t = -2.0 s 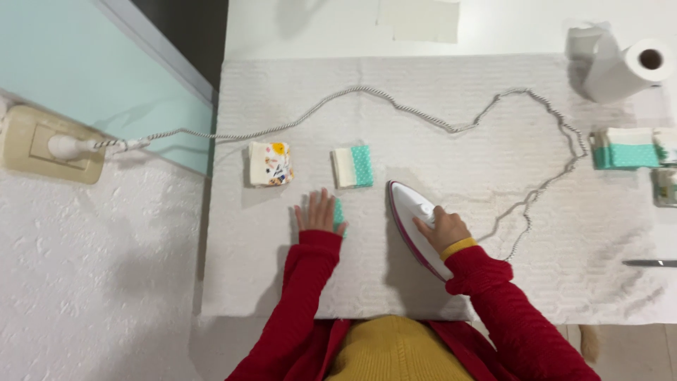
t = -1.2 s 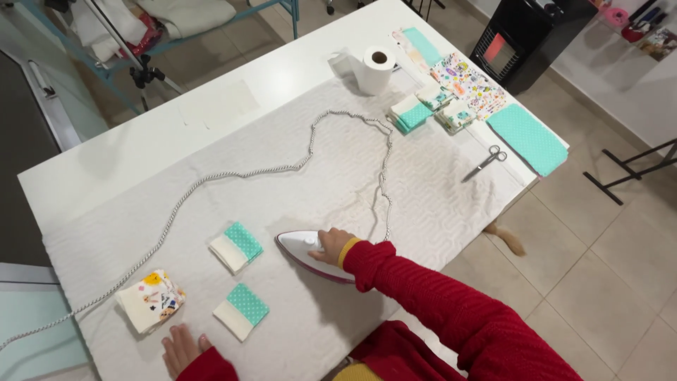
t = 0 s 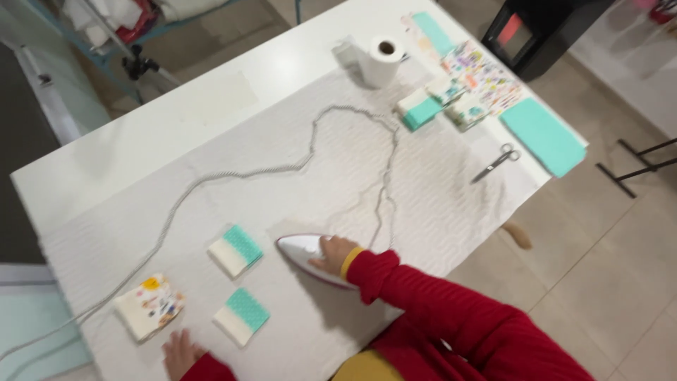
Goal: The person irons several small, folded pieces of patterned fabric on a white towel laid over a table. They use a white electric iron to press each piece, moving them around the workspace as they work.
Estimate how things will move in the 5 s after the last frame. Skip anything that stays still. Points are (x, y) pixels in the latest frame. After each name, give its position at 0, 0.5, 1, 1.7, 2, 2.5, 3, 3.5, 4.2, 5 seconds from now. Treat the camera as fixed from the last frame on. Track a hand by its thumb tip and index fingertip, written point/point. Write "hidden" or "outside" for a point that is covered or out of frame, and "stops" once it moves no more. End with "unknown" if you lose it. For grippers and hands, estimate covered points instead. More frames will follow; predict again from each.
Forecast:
white and magenta electric iron: (315, 258) (319, 266) (328, 260) (339, 254) (349, 238) (310, 264) (308, 262) (320, 251) (359, 240) (314, 263)
folded teal dotted and cream fabric piece: hidden hidden (293, 273) (293, 273) (293, 273) (293, 273) (293, 273) (293, 273) (317, 261) hidden
left hand: (194, 334)/(183, 321) (314, 317)/(289, 295) (314, 314)/(288, 291) (323, 296)/(305, 272) (321, 296)/(299, 274) (310, 311)/(286, 293) (312, 310)/(285, 290) (309, 296)/(287, 279) (307, 266)/(299, 265) (309, 305)/(303, 293)
right hand: (311, 262)/(327, 247) (313, 265)/(330, 253) (323, 255)/(340, 246) (330, 250)/(350, 242) (339, 232)/(357, 226) (301, 262)/(320, 249) (300, 259)/(318, 247) (312, 246)/(332, 237) (353, 235)/(370, 227) (309, 258)/(325, 247)

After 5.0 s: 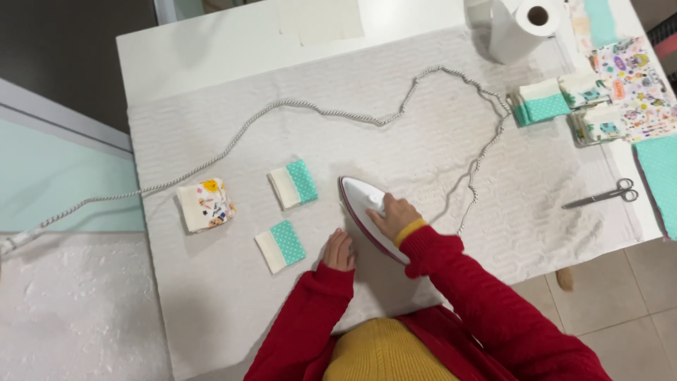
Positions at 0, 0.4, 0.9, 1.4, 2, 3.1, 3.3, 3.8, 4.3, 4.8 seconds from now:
white and magenta electric iron: (371, 216) (365, 206) (367, 211) (388, 210) (416, 202) (369, 212) (393, 211) (427, 212) stops
folded teal dotted and cream fabric piece: hidden hidden hidden (352, 210) (352, 210) (352, 210) (352, 210) (370, 203) (367, 207) (367, 208)
left hand: (350, 252)/(350, 239) (346, 250)/(348, 241) (349, 247)/(350, 244) (360, 240)/(363, 220) (360, 243)/(363, 220) (344, 240)/(346, 231) (351, 229)/(354, 217) (365, 218)/(380, 216) (394, 260)/(379, 255) (357, 208)/(348, 200)
right hand: (369, 210)/(386, 205) (358, 203)/(380, 198) (364, 205)/(383, 199) (385, 205)/(405, 204) (409, 197)/(427, 201) (365, 203)/(386, 202) (389, 204)/(410, 205) (424, 205)/(444, 208) stops

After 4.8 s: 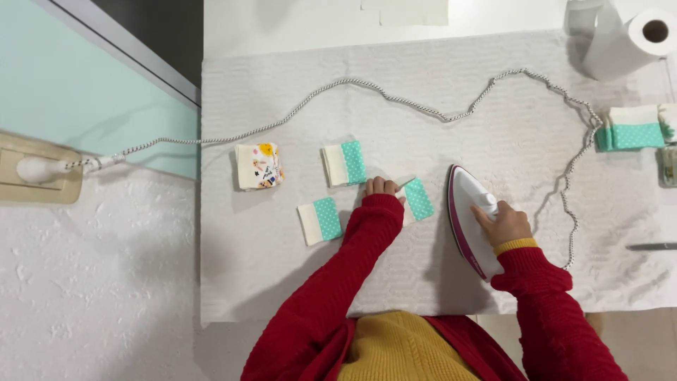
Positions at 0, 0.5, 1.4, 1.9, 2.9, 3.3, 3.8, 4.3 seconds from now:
white and magenta electric iron: (475, 219) (478, 216) (476, 214) (478, 204) (407, 204) (408, 197) stops
folded teal dotted and cream fabric piece: (413, 201) (332, 219) (328, 214) stops
folded teal dotted and cream fabric piece: (344, 164) (344, 164) (346, 159) (413, 199) hidden hidden hidden hidden
left hand: (402, 199)/(394, 189) (328, 214)/(326, 202) (332, 148)/(331, 142) (398, 186)/(394, 182) (383, 226)/(380, 228) (380, 225)/(377, 233) stops
right hand: (473, 208)/(495, 215) (475, 206)/(497, 214) (474, 203)/(496, 213) (477, 196)/(496, 203) (403, 199)/(423, 199) (403, 198)/(422, 196) (398, 197)/(417, 197) (398, 196)/(415, 197)

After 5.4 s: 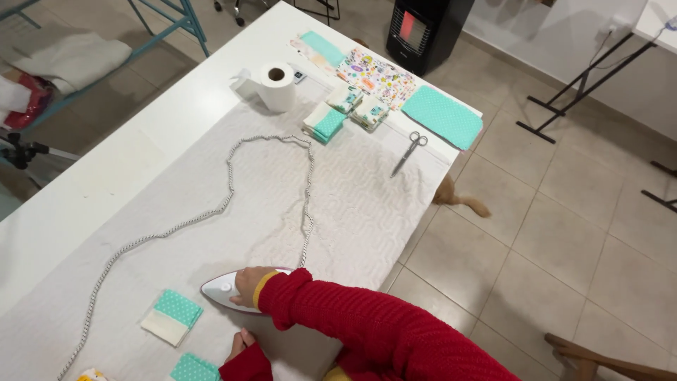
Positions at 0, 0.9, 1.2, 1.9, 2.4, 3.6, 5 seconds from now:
white and magenta electric iron: (241, 290) (247, 289) (246, 287) (247, 290) (251, 292) (291, 252) (261, 297)
left hand: (245, 327)/(253, 336) (252, 327)/(258, 334) (249, 326)/(256, 334) (254, 328)/(262, 333) (262, 330)/(267, 338) (266, 334)/(269, 346) (267, 332)/(269, 336)
right hand: (231, 301)/(248, 284) (238, 301)/(254, 287) (237, 300)/(252, 286) (239, 300)/(256, 285) (246, 301)/(263, 281) (281, 247)/(300, 236) (256, 302)/(270, 279)

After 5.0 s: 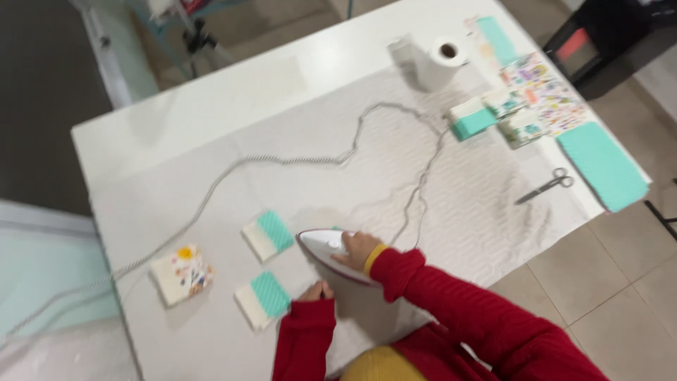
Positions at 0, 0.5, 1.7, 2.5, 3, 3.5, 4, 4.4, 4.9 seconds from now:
white and magenta electric iron: (336, 254) (349, 257) (357, 260) (338, 258) (331, 256) (332, 252) (333, 253) (334, 254) (339, 254)
left hand: (326, 286)/(325, 290) (323, 269)/(310, 260) (336, 296)/(328, 288) (325, 304)/(328, 293) (324, 303)/(328, 292) (320, 302)/(327, 291) (321, 303)/(327, 290) (322, 303)/(326, 290) (325, 296)/(329, 289)
right hand: (332, 256)/(348, 241) (343, 255)/(363, 248) (351, 256)/(368, 250) (332, 259)/(350, 247) (328, 257)/(347, 242) (328, 257)/(347, 247) (328, 258)/(347, 248) (328, 257)/(347, 246) (336, 255)/(353, 241)

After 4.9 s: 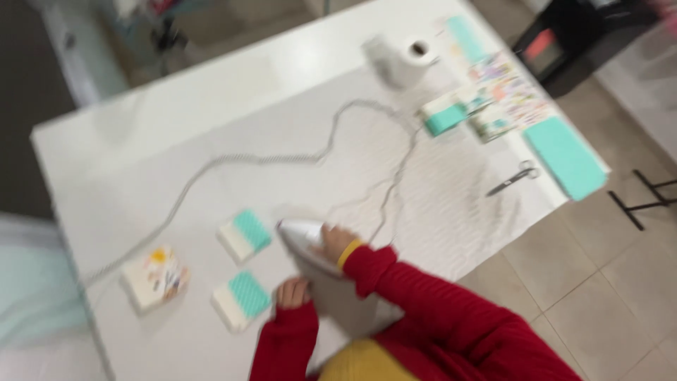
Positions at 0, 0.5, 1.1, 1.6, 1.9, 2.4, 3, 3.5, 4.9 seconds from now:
white and magenta electric iron: (314, 246) (338, 245) (358, 234) (361, 228) (361, 228) (364, 228) (364, 227) (361, 229) (322, 257)
folded teal dotted and cream fabric piece: hidden (311, 256) (316, 253) (245, 303) stops
left hand: (302, 288)/(305, 280) (305, 259)/(287, 246) (311, 253)/(298, 250) (237, 292)/(238, 283) (221, 301)/(220, 296) (220, 308)/(208, 303) (230, 307)/(221, 304) (223, 244)/(204, 231) (308, 284)/(305, 289)
right hand: (311, 247)/(328, 233) (330, 238)/(351, 233) (351, 225)/(373, 220) (353, 219)/(376, 220) (354, 220)/(376, 220) (356, 219)/(377, 218) (357, 219)/(379, 218) (353, 220)/(374, 217) (315, 253)/(334, 242)

